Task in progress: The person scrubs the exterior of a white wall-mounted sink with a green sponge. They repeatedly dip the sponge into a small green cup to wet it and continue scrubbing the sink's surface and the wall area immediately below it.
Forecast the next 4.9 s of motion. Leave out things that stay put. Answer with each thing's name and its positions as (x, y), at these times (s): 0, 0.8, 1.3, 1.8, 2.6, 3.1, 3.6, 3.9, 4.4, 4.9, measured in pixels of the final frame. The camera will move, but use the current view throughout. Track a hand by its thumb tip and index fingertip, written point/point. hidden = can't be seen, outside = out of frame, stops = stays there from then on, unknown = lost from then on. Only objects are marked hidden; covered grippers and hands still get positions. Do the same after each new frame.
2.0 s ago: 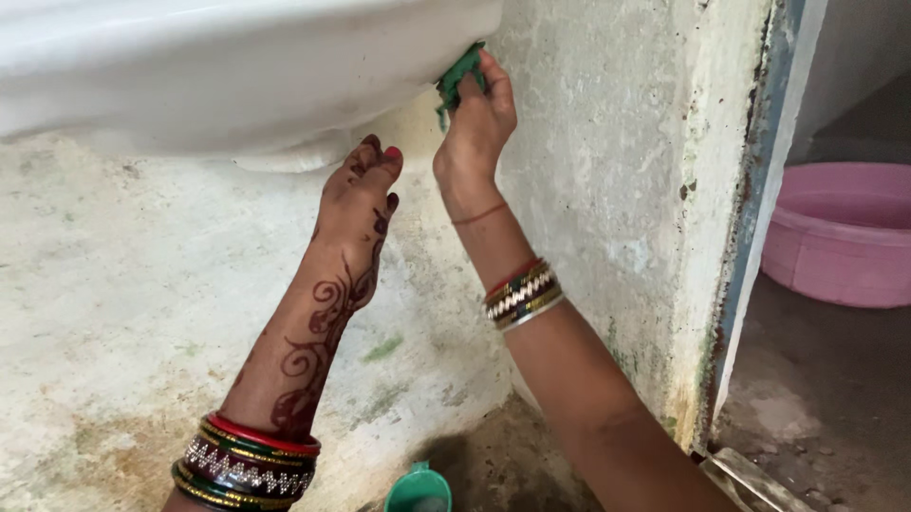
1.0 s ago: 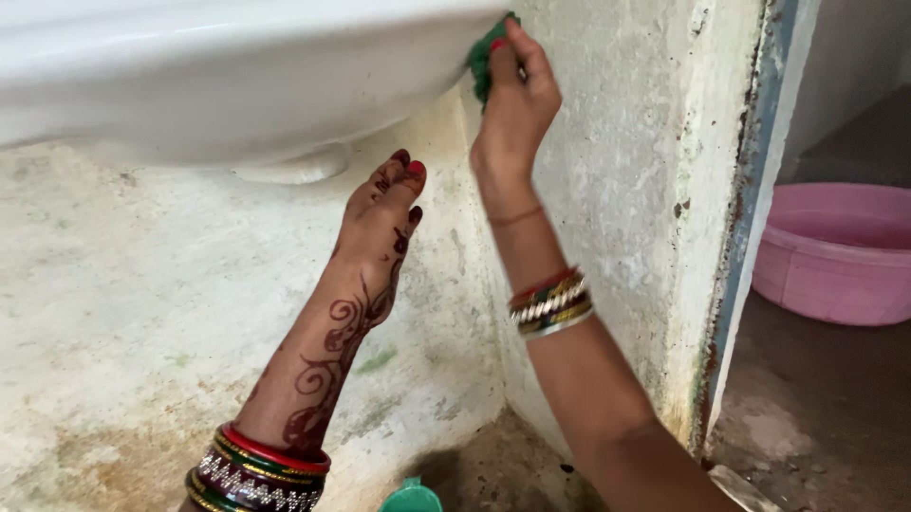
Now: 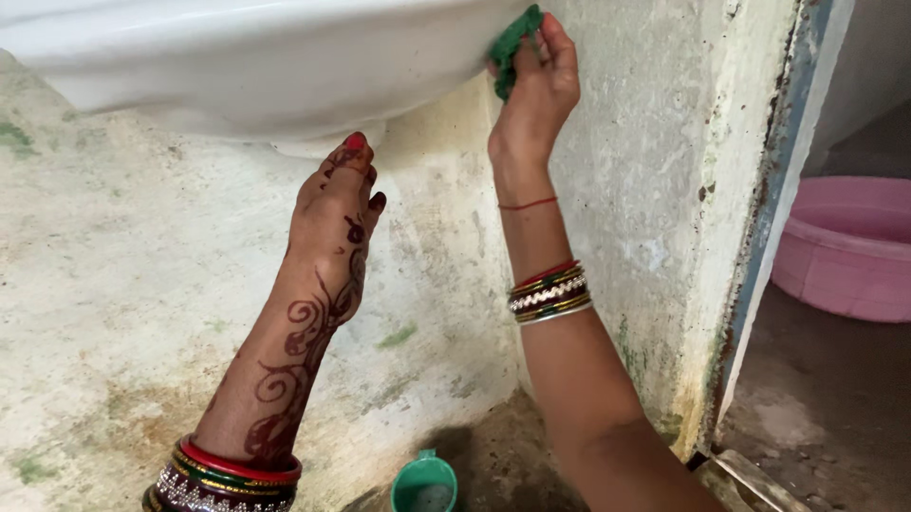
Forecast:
green scrubbing sponge: (514, 47) (507, 48) (446, 71) (360, 102) (328, 163) (372, 303) (402, 375) (423, 404) (437, 434) (439, 452)
left hand: (355, 159)/(359, 148) (333, 145)/(345, 154) (277, 148)/(308, 151) (251, 159)/(290, 159) (294, 173)/(315, 156) (363, 318)/(365, 293) (392, 380)/(394, 365) (413, 410)/(406, 395) (419, 440)/(417, 433) (417, 439)/(429, 445)
right hand: (523, 40)/(539, 10) (518, 37)/(529, 10) (447, 70)/(457, 42) (334, 118)/(334, 91) (330, 162)/(330, 139) (376, 303)/(367, 286) (412, 372)/(399, 358) (426, 402)/(420, 390) (448, 427)/(447, 424) (443, 451)/(441, 451)

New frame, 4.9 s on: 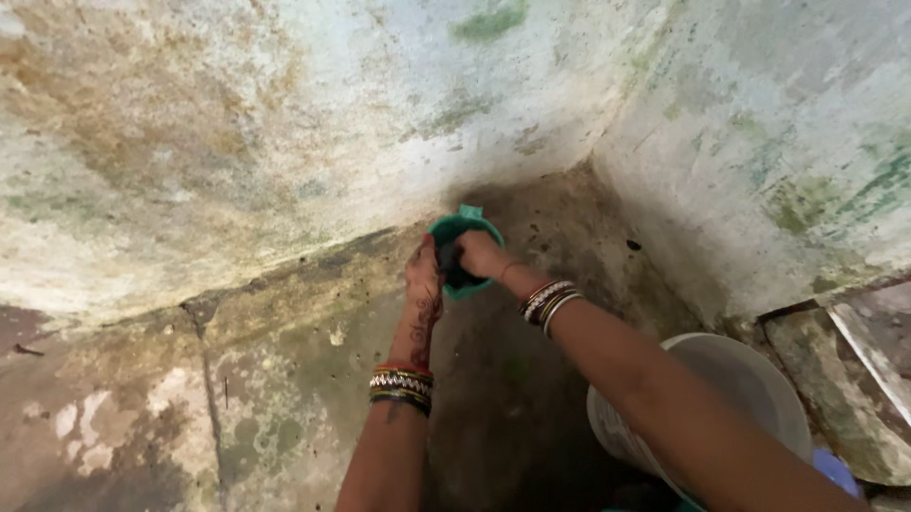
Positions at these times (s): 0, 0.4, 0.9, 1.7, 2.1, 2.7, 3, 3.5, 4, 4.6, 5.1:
green scrubbing sponge: (450, 256) (451, 269) (455, 266) hidden hidden hidden (409, 253) (415, 230) (401, 241) (406, 274) hidden
left hand: (427, 235)/(440, 245) (425, 233)/(436, 246) (428, 236)/(440, 243) (439, 224)/(444, 238) (385, 238)/(401, 261) (390, 236)/(405, 257) (378, 235)/(412, 233) (372, 208)/(424, 217) (361, 202)/(395, 222) (380, 249)/(409, 258) (339, 239)/(369, 248)
right hand: (456, 257)/(453, 256) (439, 276)/(436, 274) (451, 269)/(452, 270) (430, 265)/(427, 268) (397, 287)/(399, 286) (399, 296)/(398, 294) (405, 252)/(391, 239) (410, 224)/(401, 224) (393, 225)/(403, 247) (399, 289)/(402, 278) (367, 280)/(367, 273)

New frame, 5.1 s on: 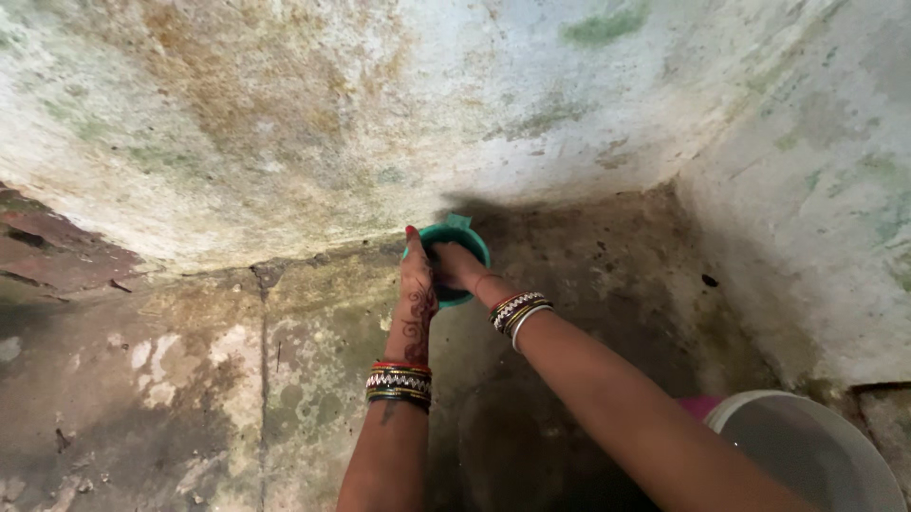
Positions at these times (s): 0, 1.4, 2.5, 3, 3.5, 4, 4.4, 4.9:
green scrubbing sponge: hidden hidden hidden hidden hidden hidden (442, 238) (422, 238)
left hand: (408, 229)/(434, 241) (410, 238)/(435, 254) (412, 217)/(441, 212) (402, 221)/(429, 214) (395, 209)/(430, 221) (412, 199)/(439, 219) (433, 212)/(434, 209) (434, 229)/(429, 247)
right hand: (427, 272)/(427, 265) (430, 292)/(432, 287) (429, 238)/(417, 239) (419, 237)/(417, 254) (408, 207)/(404, 220) (417, 207)/(418, 230) (445, 182)/(429, 203) (467, 267)/(462, 233)

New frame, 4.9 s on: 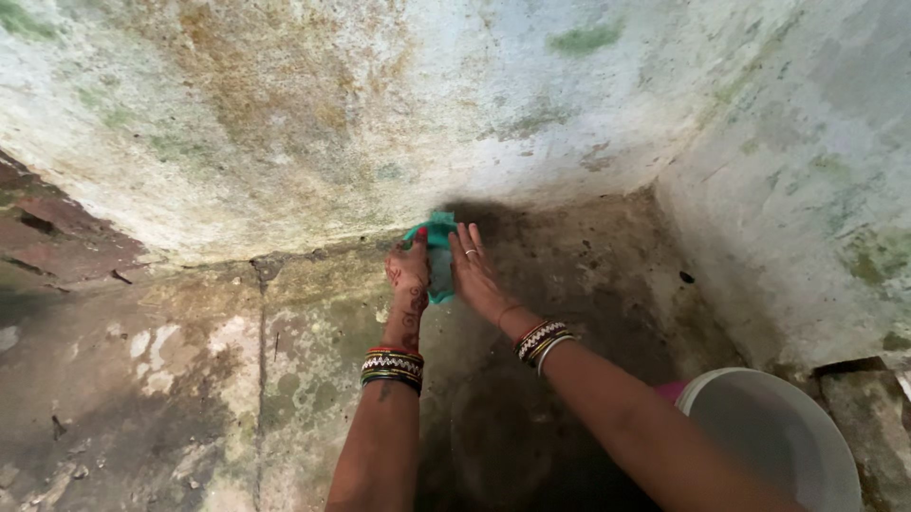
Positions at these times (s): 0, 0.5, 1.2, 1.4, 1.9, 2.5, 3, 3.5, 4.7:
green scrubbing sponge: (413, 238) (423, 250) (435, 265) (433, 253) (435, 217) (510, 176) (620, 77) hidden hidden
left hand: (425, 229)/(419, 246) (429, 220)/(429, 237) (418, 227)/(436, 250) (438, 241)/(440, 237) (433, 229)/(428, 206) (430, 215)/(426, 200) (440, 144)/(445, 105) outside unknown
right hand: (456, 264)/(452, 233) (449, 267)/(446, 232) (449, 277)/(440, 241) (447, 244)/(441, 236) (450, 219)/(448, 220) (594, 139)/(592, 143) outside/(812, 4) unknown

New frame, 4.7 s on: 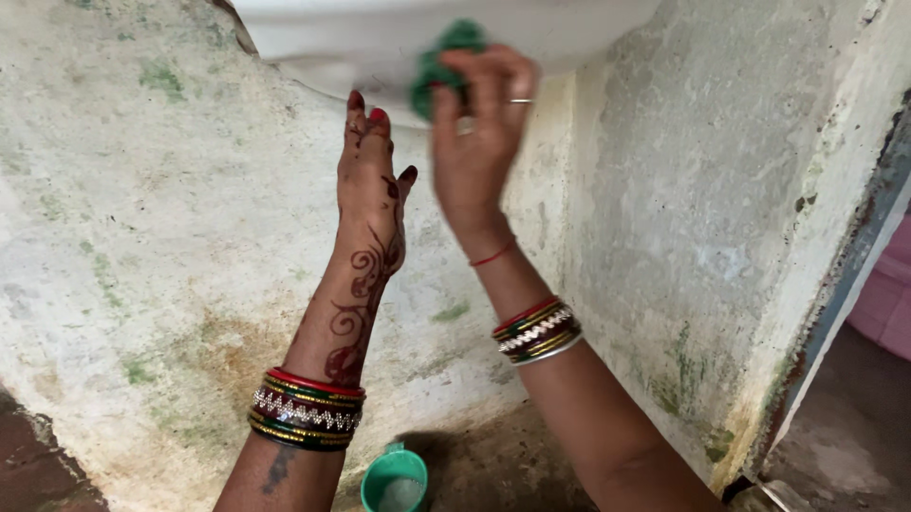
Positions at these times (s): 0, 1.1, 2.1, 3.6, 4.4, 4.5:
green scrubbing sponge: (446, 68) (414, 119) (383, 119) (340, 97) (358, 83) (397, 81)
left hand: (380, 118)/(353, 96) (416, 125)/(392, 107) (373, 114)/(359, 106) (352, 98)/(320, 82) (377, 96)/(347, 72) (403, 106)/(379, 73)
right hand: (443, 82)/(440, 61) (455, 149)/(446, 121) (473, 170)/(460, 156) (472, 152)/(452, 132) stops

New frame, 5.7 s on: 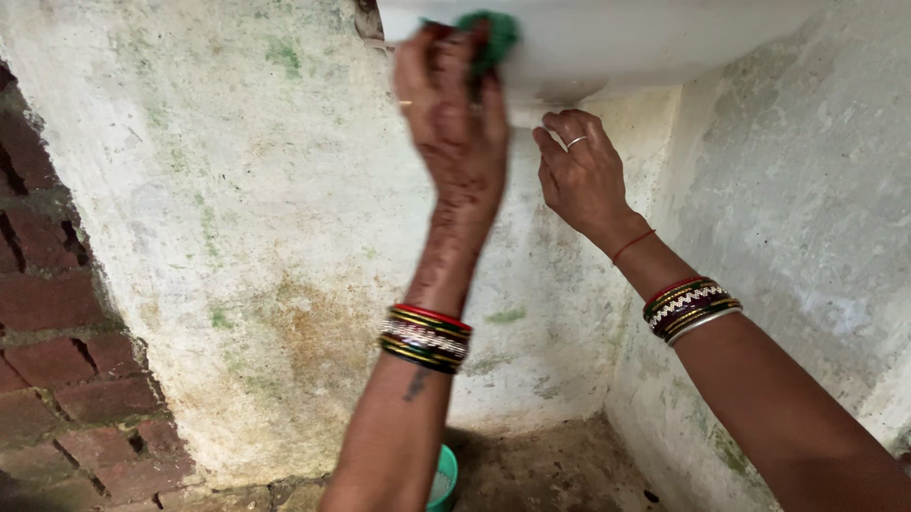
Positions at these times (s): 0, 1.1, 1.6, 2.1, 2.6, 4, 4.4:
green scrubbing sponge: (481, 40) (488, 116) (486, 116) (399, 75) (450, 109) (467, 109) (582, 139)
left hand: (487, 64)/(472, 22) (489, 123)/(475, 103) (480, 117)/(459, 105) (393, 75)/(387, 65) (449, 109)/(435, 93) (444, 120)/(467, 123) (530, 146)/(514, 120)
right hand: (546, 154)/(539, 131) (551, 161)/(541, 139) (545, 161)/(537, 142) (542, 163)/(533, 146) (542, 168)/(534, 153) (470, 143)/(467, 126) (593, 136)/(596, 121)

